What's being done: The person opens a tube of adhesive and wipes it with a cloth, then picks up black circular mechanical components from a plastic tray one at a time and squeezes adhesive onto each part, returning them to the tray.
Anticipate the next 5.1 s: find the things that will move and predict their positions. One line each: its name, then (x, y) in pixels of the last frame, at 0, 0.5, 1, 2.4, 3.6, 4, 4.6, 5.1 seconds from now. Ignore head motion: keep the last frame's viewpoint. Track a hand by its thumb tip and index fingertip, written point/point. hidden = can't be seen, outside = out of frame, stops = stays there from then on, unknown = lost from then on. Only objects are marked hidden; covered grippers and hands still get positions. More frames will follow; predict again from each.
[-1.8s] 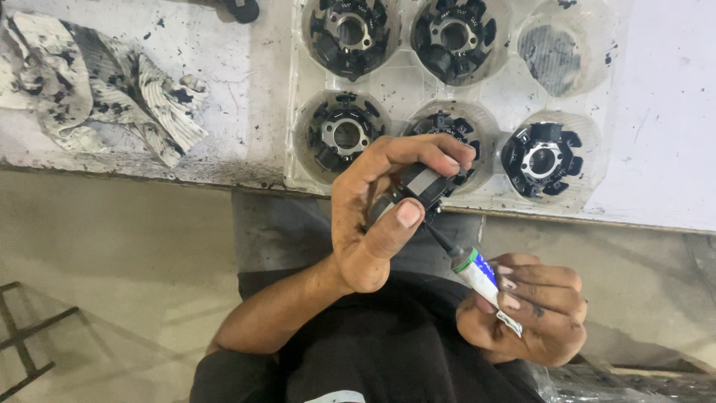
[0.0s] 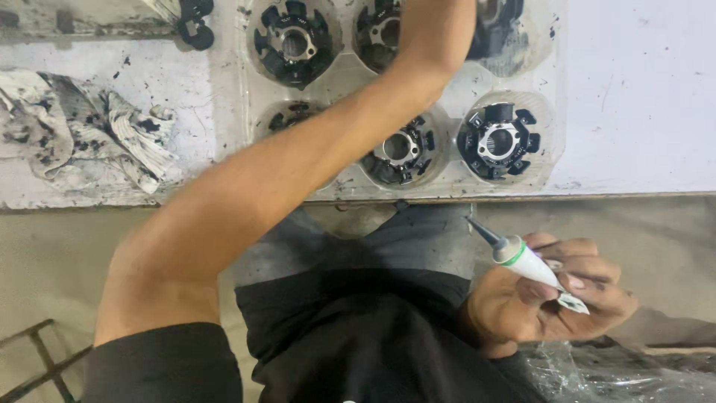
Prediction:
white adhesive tube: (526, 261) (593, 260) (612, 227) (471, 259) (504, 266) (491, 256) (481, 253) (573, 276)
black circular stator: (498, 141) (498, 141) (519, 192) (390, 182) (394, 186) (395, 185) (398, 187) (444, 144)
right hand: (548, 282)/(583, 283) (625, 272)/(654, 262) (624, 245)/(638, 234) (482, 264)/(513, 275) (516, 289)/(557, 297) (503, 258)/(543, 284) (489, 253)/(528, 274) (579, 282)/(626, 303)

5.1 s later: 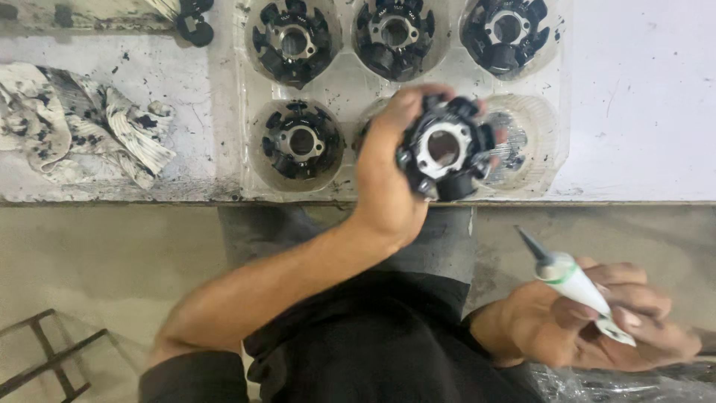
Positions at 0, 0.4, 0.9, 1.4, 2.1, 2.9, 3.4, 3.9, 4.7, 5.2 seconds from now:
white adhesive tube: (574, 284) (590, 276) (469, 240) (354, 231) (253, 206) (256, 202) (267, 239) (271, 243) (267, 265) (312, 230)
stained white cloth: (81, 125) (81, 125) (81, 125) (81, 125) (102, 144) (89, 154) (80, 175) (97, 180) (122, 184) (112, 183)
black circular stator: (444, 148) (516, 154) (509, 146) stops
left hand: (409, 108)/(456, 106) (513, 106)/(535, 96) (176, 91)/(181, 67) (199, 170)/(162, 141) (210, 196)/(199, 194) (189, 209)/(194, 192) (164, 231)/(192, 215) (166, 231)/(200, 216) (158, 239)/(199, 223) (163, 254)/(199, 239)
right hand: (580, 291)/(628, 314) (605, 284)/(639, 302) (482, 250)/(519, 248) (364, 241)/(397, 228) (266, 219)/(287, 209) (261, 201)/(269, 185) (272, 238)/(265, 228) (275, 259)/(258, 237) (270, 253)/(257, 256) (321, 228)/(296, 214)

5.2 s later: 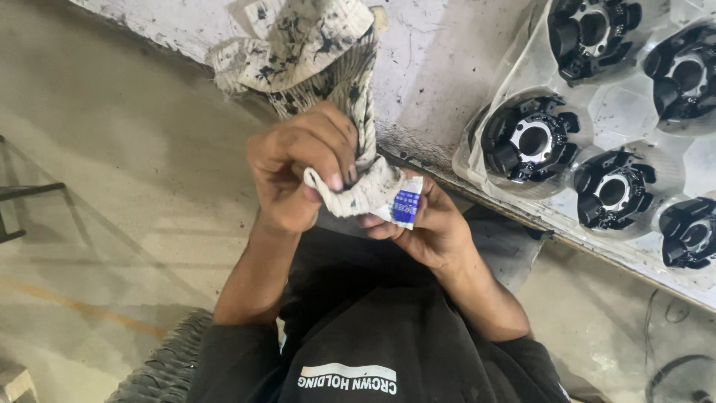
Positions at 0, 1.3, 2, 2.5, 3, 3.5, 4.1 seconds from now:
white adhesive tube: (401, 204) (357, 147) (547, 218) (628, 222) (592, 225) (527, 255) (522, 250)
stained white cloth: (324, 90) (316, 85) (283, 3) stops
black circular stator: hidden hidden outside outside (618, 110) (576, 189) (571, 216)
left hand: (322, 189)/(338, 181) (269, 131)/(244, 86) outside outside (547, 154)/(568, 37) (506, 201)/(540, 166) (530, 225)/(564, 183)
right hand: (414, 207)/(387, 180) (383, 171)/(384, 143) (556, 247)/(564, 205) (627, 250)/(644, 226) (587, 244)/(614, 229) (525, 263)/(564, 264) (521, 271)/(552, 265)

